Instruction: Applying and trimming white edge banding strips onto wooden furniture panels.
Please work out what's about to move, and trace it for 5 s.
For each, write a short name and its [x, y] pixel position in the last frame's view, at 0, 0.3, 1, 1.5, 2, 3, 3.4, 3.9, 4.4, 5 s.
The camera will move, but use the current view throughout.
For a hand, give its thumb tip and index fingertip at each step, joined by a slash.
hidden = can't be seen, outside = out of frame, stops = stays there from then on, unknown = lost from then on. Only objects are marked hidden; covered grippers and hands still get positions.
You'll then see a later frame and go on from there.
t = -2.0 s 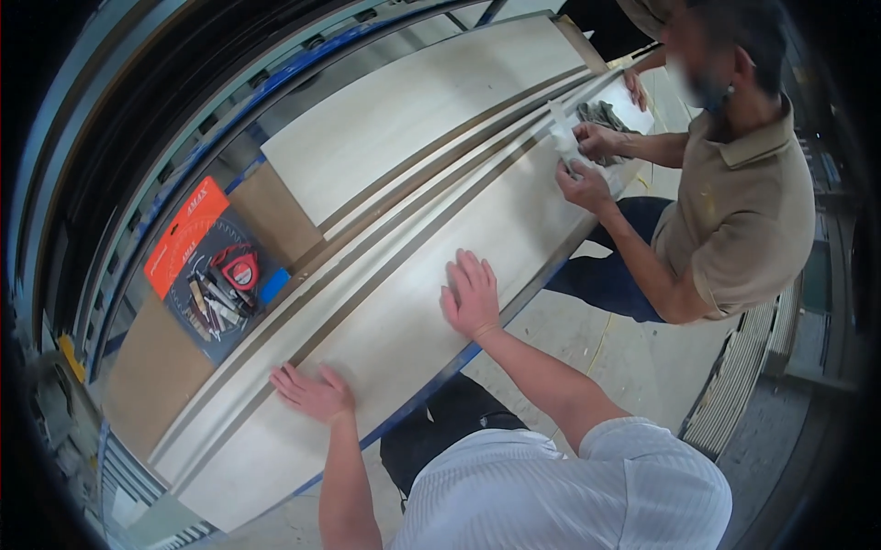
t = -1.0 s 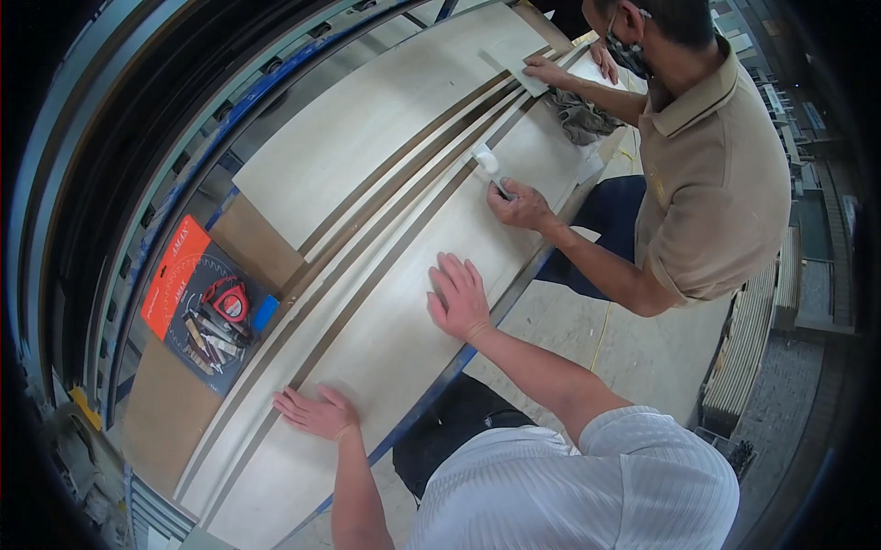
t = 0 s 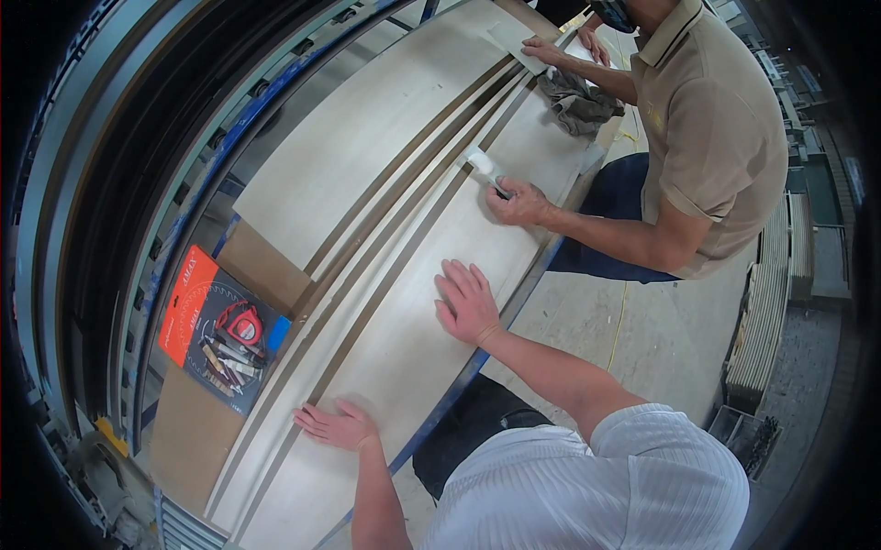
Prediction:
short pale wooden panel with brown stripe: [383, 137] [383, 137] [383, 137] [383, 137] [383, 137] [383, 137] [383, 137] [390, 119] [384, 111] [409, 128]

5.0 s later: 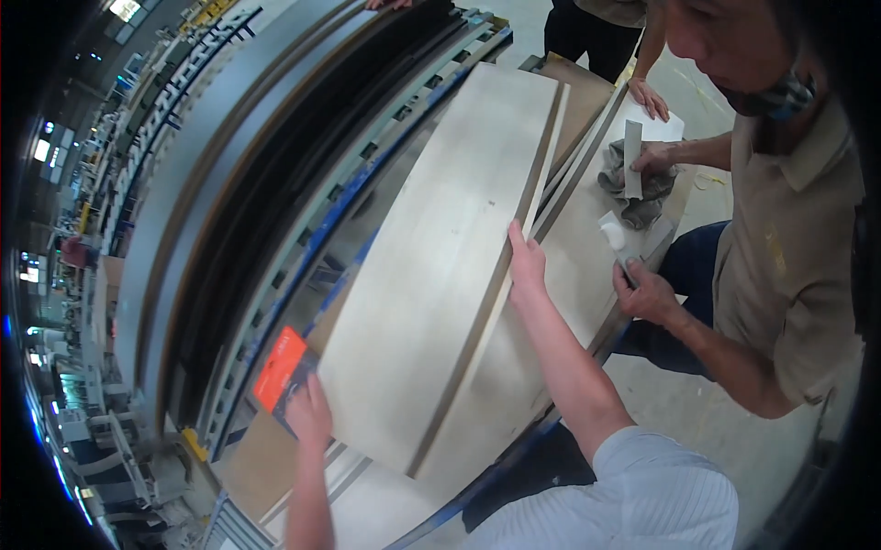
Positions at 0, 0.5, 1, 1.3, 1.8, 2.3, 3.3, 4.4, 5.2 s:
short pale wooden panel with brown stripe: [440, 250] [347, 496] outside [541, 442] [526, 391] [600, 270] stops
grey flat strip with white putty: [618, 245] [618, 245] [618, 245] [618, 245] [618, 245] [618, 245] [621, 279] [551, 356] [640, 213]
white edge banding strip: [633, 158] [633, 158] [633, 158] [633, 158] [633, 158] [624, 174] [603, 208] [595, 363] [664, 274]
left hand: [312, 377]/[314, 385] [359, 514]/[368, 480] outside [475, 528]/[474, 489] [485, 481]/[497, 456] [542, 454]/[561, 446] [638, 275]/[632, 272] [591, 370]/[570, 360] [679, 220]/[661, 217]
right hand: [515, 223]/[511, 235] [398, 500]/[404, 453] [456, 539]/[459, 503] [474, 446]/[489, 411] [474, 380]/[478, 351] [583, 227]/[585, 206] [646, 233]/[638, 232] [595, 332]/[587, 321] [689, 220]/[681, 215]

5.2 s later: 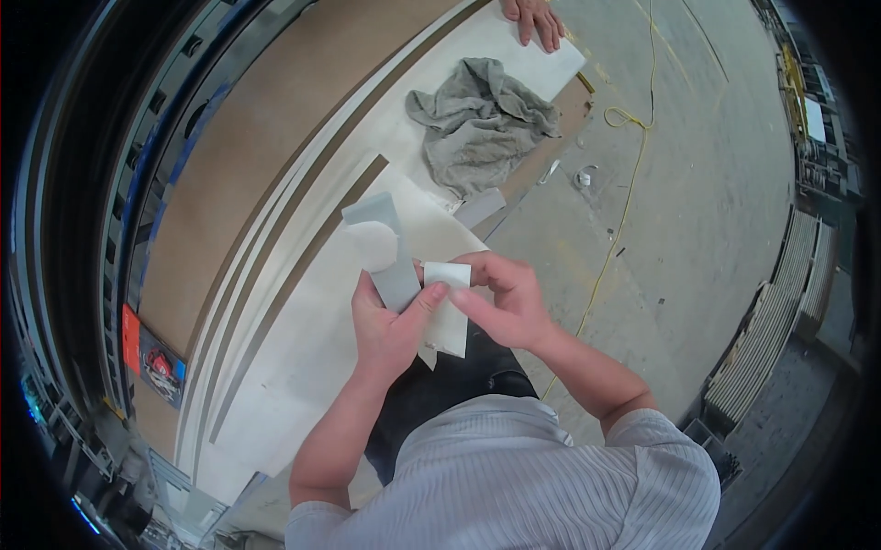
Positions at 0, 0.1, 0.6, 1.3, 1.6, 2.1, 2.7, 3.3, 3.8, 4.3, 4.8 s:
grey flat strip with white putty: [383, 250] [387, 243] [370, 246] [362, 254] [360, 252] [358, 281] [364, 204] [462, 129] [439, 134] [461, 139] [461, 139]
white edge banding strip: [445, 305] [451, 294] [449, 277] [444, 278] [453, 279] [453, 312] [500, 299] [569, 323] [558, 334] hidden hidden
left hand: [443, 283]/[415, 267] [446, 274]/[418, 259] [440, 268]/[422, 255] [431, 270]/[409, 263] [431, 274]/[413, 269] [411, 295]/[392, 284] [403, 238]/[378, 223] [448, 149]/[453, 121] [416, 156]/[430, 109] [512, 349]/[504, 321] [469, 333]/[468, 333]
right hand: [460, 290]/[451, 274] [464, 279]/[454, 258] [457, 270]/[446, 256] [451, 267]/[444, 270] [451, 273]/[449, 275] [440, 304]/[412, 285] [500, 330]/[486, 296] [545, 344]/[547, 315] [533, 354]/[543, 324] [506, 352]/[493, 334] [481, 328]/[485, 312]

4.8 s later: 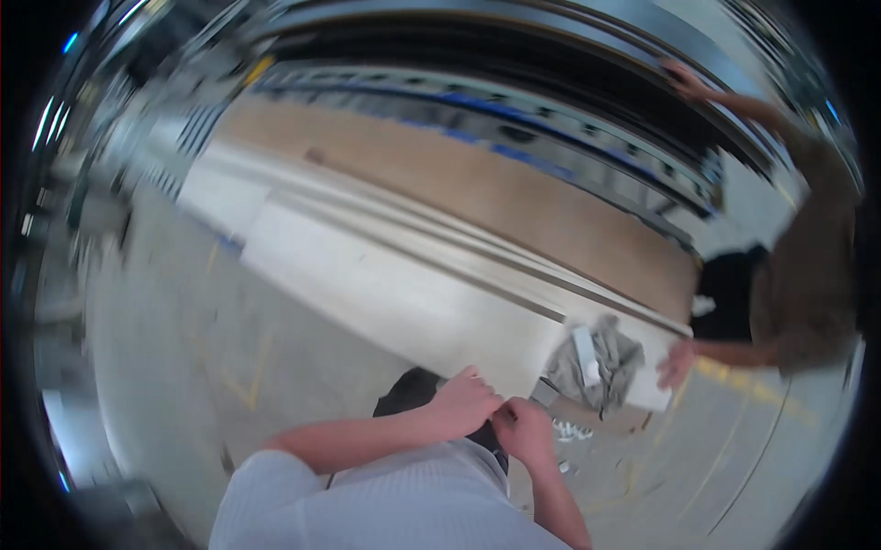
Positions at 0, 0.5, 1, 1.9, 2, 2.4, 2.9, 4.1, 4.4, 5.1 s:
white edge banding strip: hidden hidden hidden [317, 425] [326, 440] [314, 456] [205, 400] [136, 334] [146, 339] [158, 313]
left hand: [489, 408]/[486, 409] [421, 415]/[423, 416] [311, 405]/[320, 405] [318, 431]/[318, 432] [321, 440]/[319, 440] [301, 457]/[307, 451] [200, 398]/[209, 398] [135, 334]/[138, 332] [143, 339]/[146, 339] [155, 310]/[157, 309]
right hand: [493, 415]/[502, 414] [434, 410]/[438, 405] [317, 395]/[323, 395] [315, 426]/[321, 424] [328, 438]/[333, 434] [315, 451]/[320, 447] [200, 392]/[204, 393] [138, 309]/[139, 309] [163, 290]/[165, 290] [186, 284]/[185, 283]

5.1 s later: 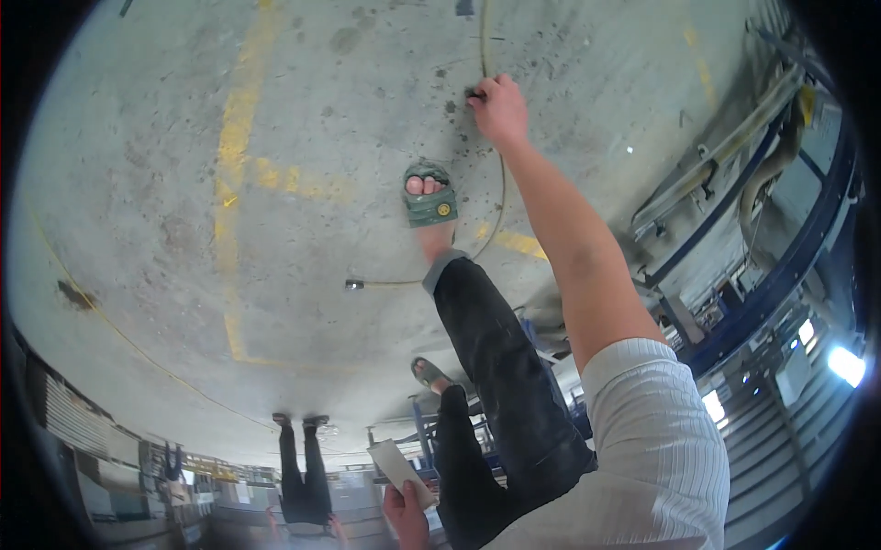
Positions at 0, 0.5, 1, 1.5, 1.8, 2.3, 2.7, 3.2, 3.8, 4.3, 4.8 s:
white edge banding strip: [401, 473] [422, 458] [442, 454] [424, 453] [427, 465] [421, 515] [414, 529] [430, 510] [470, 498] [476, 489] [509, 480]
small dark metal blade: [475, 94] [476, 111] [478, 102] [476, 111] [428, 175] outside outside [405, 546] [453, 517] [467, 505] [491, 495]
left hand: [408, 480]/[413, 481] [428, 468]/[429, 462] [448, 462]/[448, 458] [432, 462]/[434, 456] [434, 478]/[435, 470] [431, 519]/[425, 515] [422, 531]/[417, 528] [434, 514]/[433, 511] [470, 502]/[470, 499] [477, 494]/[476, 491] [512, 483]/[513, 479]
right hand: [472, 100]/[479, 92] [479, 125]/[481, 111] [483, 113]/[484, 96] [480, 114]/[480, 106] [427, 166]/[435, 163] outside outside [403, 548]/[401, 548] [452, 518]/[453, 516] [465, 507]/[466, 505] [491, 496]/[491, 494]

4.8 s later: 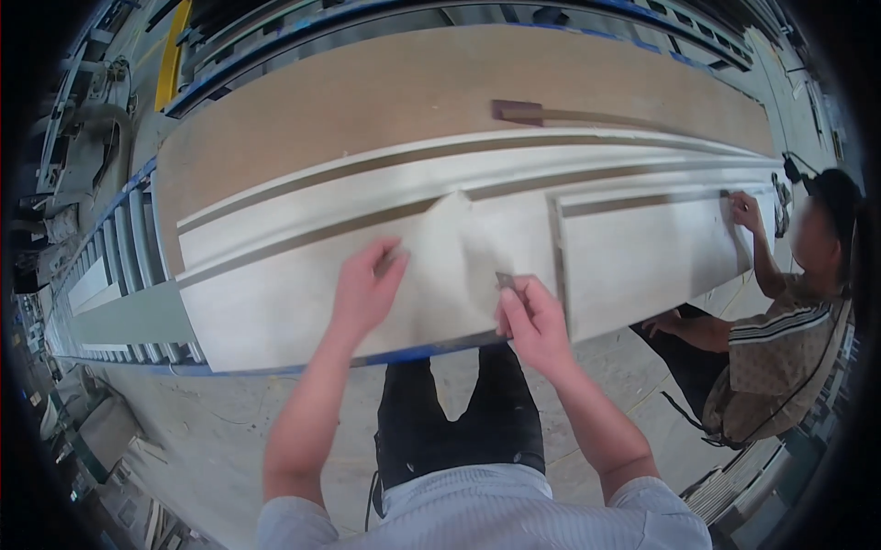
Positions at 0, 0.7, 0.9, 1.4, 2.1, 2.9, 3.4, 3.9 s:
white edge banding strip: [429, 231] [364, 96] [364, 99] [366, 98] [369, 96] [369, 96] [368, 94] [372, 99]
small dark metal blade: [508, 286] [366, 97] [356, 98] [355, 99] [352, 106] [355, 102] [352, 105] [361, 113]
left hand: [403, 257]/[397, 247] [344, 114]/[338, 99] [340, 109]/[337, 106] [342, 106]/[337, 108] stops
right hand: [508, 293]/[501, 292] [367, 103]/[378, 108] [359, 104]/[371, 108] [358, 105]/[369, 109] [359, 115]/[366, 113] [359, 111]/[368, 111] [355, 109]/[364, 109] [363, 121]/[374, 121]

